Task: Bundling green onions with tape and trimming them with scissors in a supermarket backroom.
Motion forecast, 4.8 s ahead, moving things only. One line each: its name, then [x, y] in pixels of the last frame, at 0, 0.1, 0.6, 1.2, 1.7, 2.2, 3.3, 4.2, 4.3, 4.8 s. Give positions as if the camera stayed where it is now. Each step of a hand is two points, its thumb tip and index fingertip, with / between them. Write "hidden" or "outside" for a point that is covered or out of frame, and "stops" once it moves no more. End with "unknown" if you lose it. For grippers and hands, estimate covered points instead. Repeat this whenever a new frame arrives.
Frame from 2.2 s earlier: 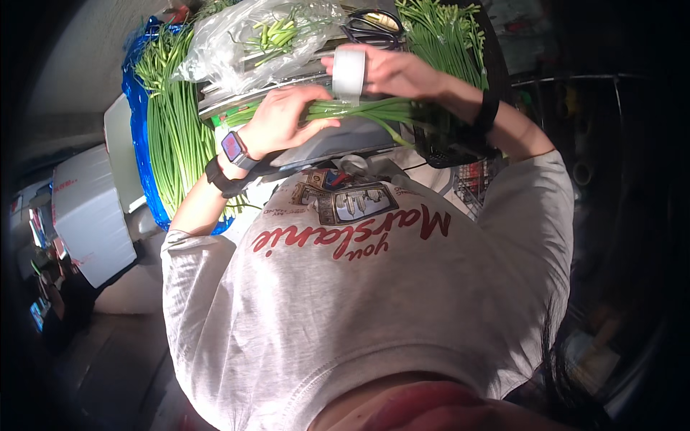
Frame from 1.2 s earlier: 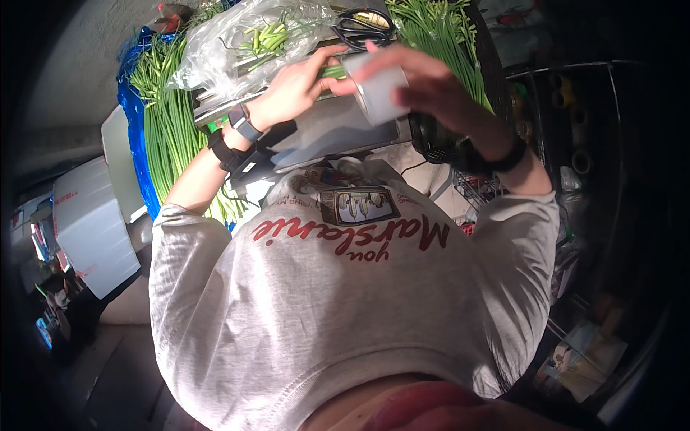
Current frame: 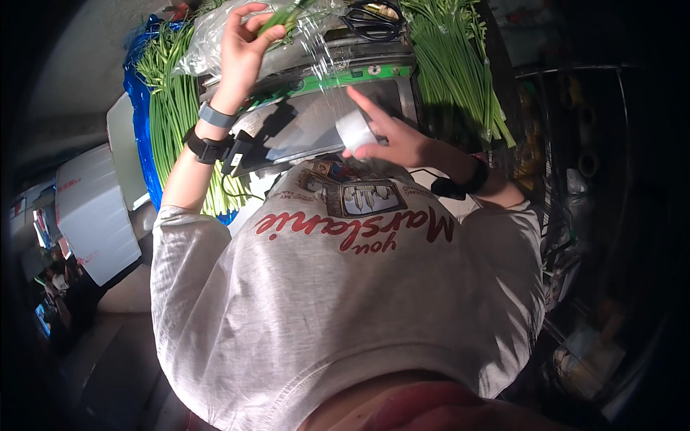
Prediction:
bundle of green onion stalks: [291, 13] [308, 18] [348, 105] [318, 34] [347, 71] [294, 62] [316, 62] [344, 88] [331, 103] [320, 39]
roll of clear tape: [357, 131] [357, 144] [335, 41] [350, 128] [339, 17] [318, 144] [327, 133] [363, 38] [347, 52] [324, 91]
left hand: [267, 24]/[254, 7] [290, 35]/[277, 13] [336, 110]/[323, 95] [302, 49]/[282, 34] [336, 81]/[318, 65] [278, 70]/[249, 63] [302, 70]/[277, 62] [333, 98]/[326, 77] [320, 109]/[313, 90] [306, 55]/[292, 27]
right hand: [358, 144]/[349, 85] [359, 164]/[341, 102] [351, 25]/[325, 15] [358, 139]/[342, 98] [373, 27]/outside [339, 160]/[300, 119] [352, 140]/[312, 96] [390, 46]/[347, 9] [371, 68]/[331, 24] [357, 125]/[327, 62]

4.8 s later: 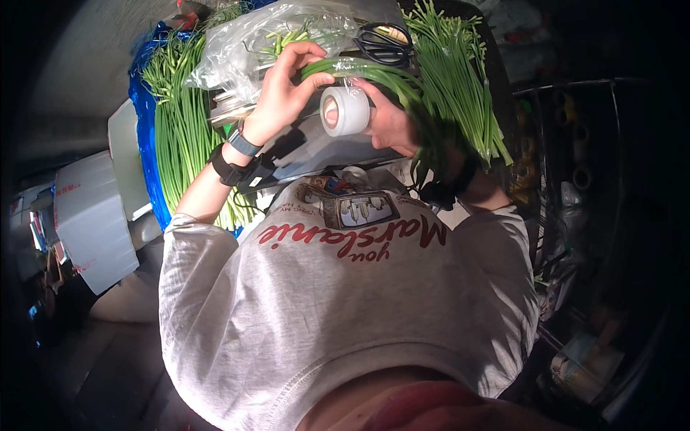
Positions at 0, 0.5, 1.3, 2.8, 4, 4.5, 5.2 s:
bundle of green onion stalks: [343, 66] [359, 75] [386, 78] outside [232, 41] [216, 25] [220, 31]
roll of clear tape: [345, 111] [385, 142] [408, 126] [377, 8] [377, 8] [377, 8] hidden
black-handled scissors: [378, 44] [378, 44] [378, 44] [391, 19] [352, 47] [312, 27] [308, 42]
left hand: [330, 78]/[319, 52] [348, 77]/[353, 62] [380, 91]/[375, 95] [219, 10]/outside [222, 53]/[228, 46] [219, 27]/[221, 26] [221, 38]/[223, 26]
right hand: [373, 142]/[345, 86] [394, 138]/[382, 115] [422, 118]/[414, 120] [400, 10]/[396, 2] [343, 70]/[347, 56] [316, 34]/[312, 47] [304, 45]/[306, 59]

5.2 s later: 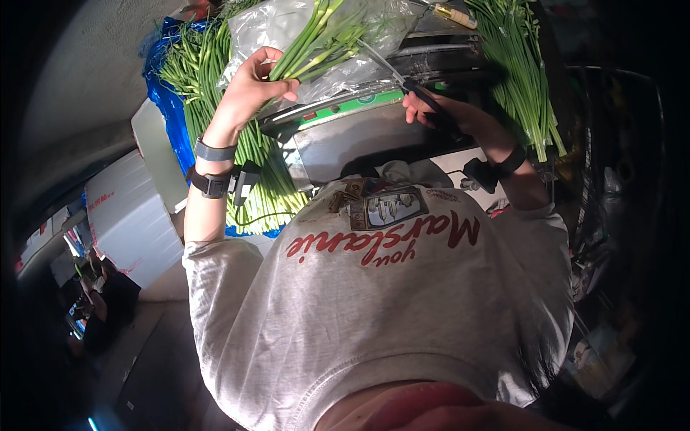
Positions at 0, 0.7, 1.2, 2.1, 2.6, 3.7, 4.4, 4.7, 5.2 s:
bundle of green onion stalks: [285, 70] [279, 67] [277, 68] [284, 70] [290, 69] [306, 76] [316, 66] [326, 66] [331, 66]
black-handled scissors: [411, 86] [402, 77] [400, 73] [384, 83] [379, 89] [368, 93] [399, 68] [420, 53] [411, 41]
left hand: [289, 82]/[288, 62] [287, 74]/[285, 54] [287, 74]/[284, 63] [294, 73]/[297, 63] [292, 67]/[298, 60] [305, 72]/[299, 61] [314, 65]/[314, 51] [325, 65]/[326, 51] [332, 66]/[335, 56]
right hand: [410, 95]/[406, 105] [404, 75]/[405, 103] [401, 81]/[419, 104] [389, 91]/[415, 113] [381, 104]/[393, 109] [372, 100]/[392, 120] [403, 71]/[415, 95] [425, 57]/[438, 81] [418, 46]/[445, 73]

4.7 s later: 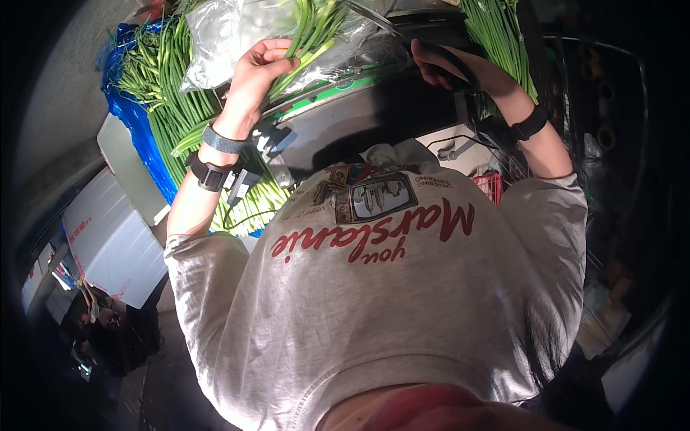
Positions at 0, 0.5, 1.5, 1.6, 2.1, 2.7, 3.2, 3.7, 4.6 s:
bundle of green onion stalks: [293, 62] [299, 62] [323, 43] [321, 44] [299, 58] [301, 64] [300, 61] [297, 61] [304, 59]
black-handled scissors: [411, 42] [401, 28] [425, 25] [421, 22] [396, 23] [408, 29] [409, 45] [424, 28] [422, 22]
left hand: [292, 62]/[292, 44] [300, 63]/[303, 49] [331, 29]/[328, 26] [326, 29]/[327, 25] [314, 43]/[311, 27] [317, 51]/[315, 35] [313, 37]/[317, 27] [305, 31]/[313, 22] [316, 46]/[319, 35]
right hand: [415, 46]/[428, 71] [409, 34]/[436, 62] [431, 35]/[459, 58] [433, 34]/[459, 60] [401, 32]/[417, 55] [433, 38]/[409, 43] [411, 61]/[409, 56] [431, 41]/[421, 53] [429, 38]/[442, 60]

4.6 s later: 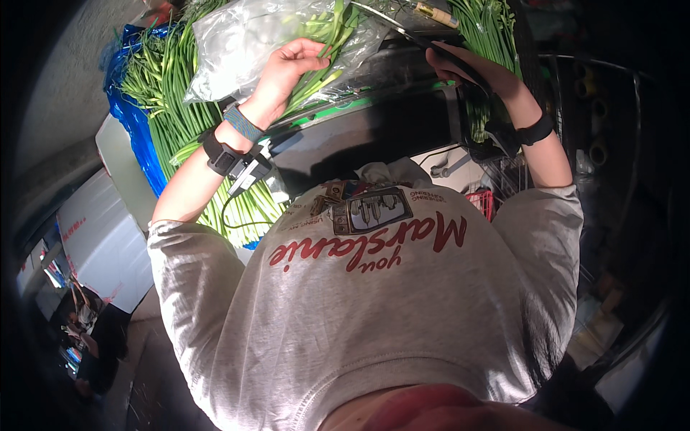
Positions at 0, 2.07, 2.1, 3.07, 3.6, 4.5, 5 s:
bundle of green onion stalks: [313, 73] [641, 172] [637, 165] hidden hidden hidden hidden
black-handled scissors: [423, 42] hidden hidden [527, 87] stops
clear plastic bag of trimmings: [282, 41] [282, 41] [282, 41] [398, 44] [415, 52] [450, 67] [474, 74]
left hand: [325, 62]/[327, 52] [663, 191]/[663, 188] [657, 183]/[657, 180] [524, 109]/[527, 88] [470, 57]/[460, 52] [497, 53]/[485, 45] [514, 53]/[482, 20]
right hand: [429, 58]/[440, 78] [589, 203]/[590, 179] [588, 197]/[591, 176] [558, 100]/[564, 77] [520, 65]/[517, 54] [485, 44]/[474, 40] [564, 89]/[558, 77]

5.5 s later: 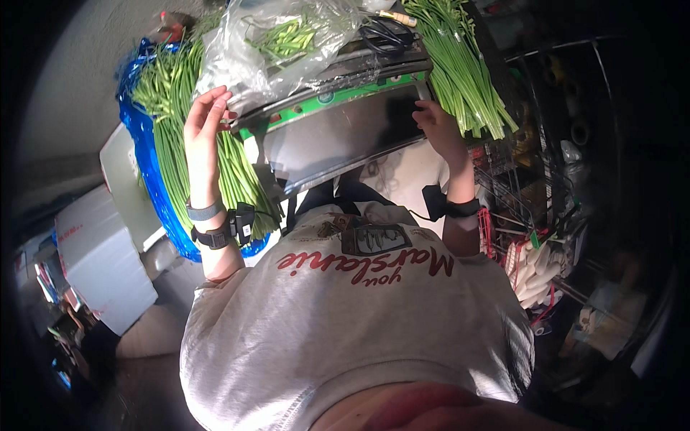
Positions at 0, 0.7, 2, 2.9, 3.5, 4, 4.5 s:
left hand: [218, 100]/[222, 88] [251, 177]/[251, 169] [285, 144]/[283, 137] [303, 162]/[305, 163] [301, 157]/[305, 158] [300, 157]/[304, 157] [289, 145]/[294, 147]
right hand: [413, 115]/[415, 105] [377, 151]/[377, 143] [297, 147]/[309, 137] [297, 146]/[299, 143] [307, 167]/[308, 164] stops

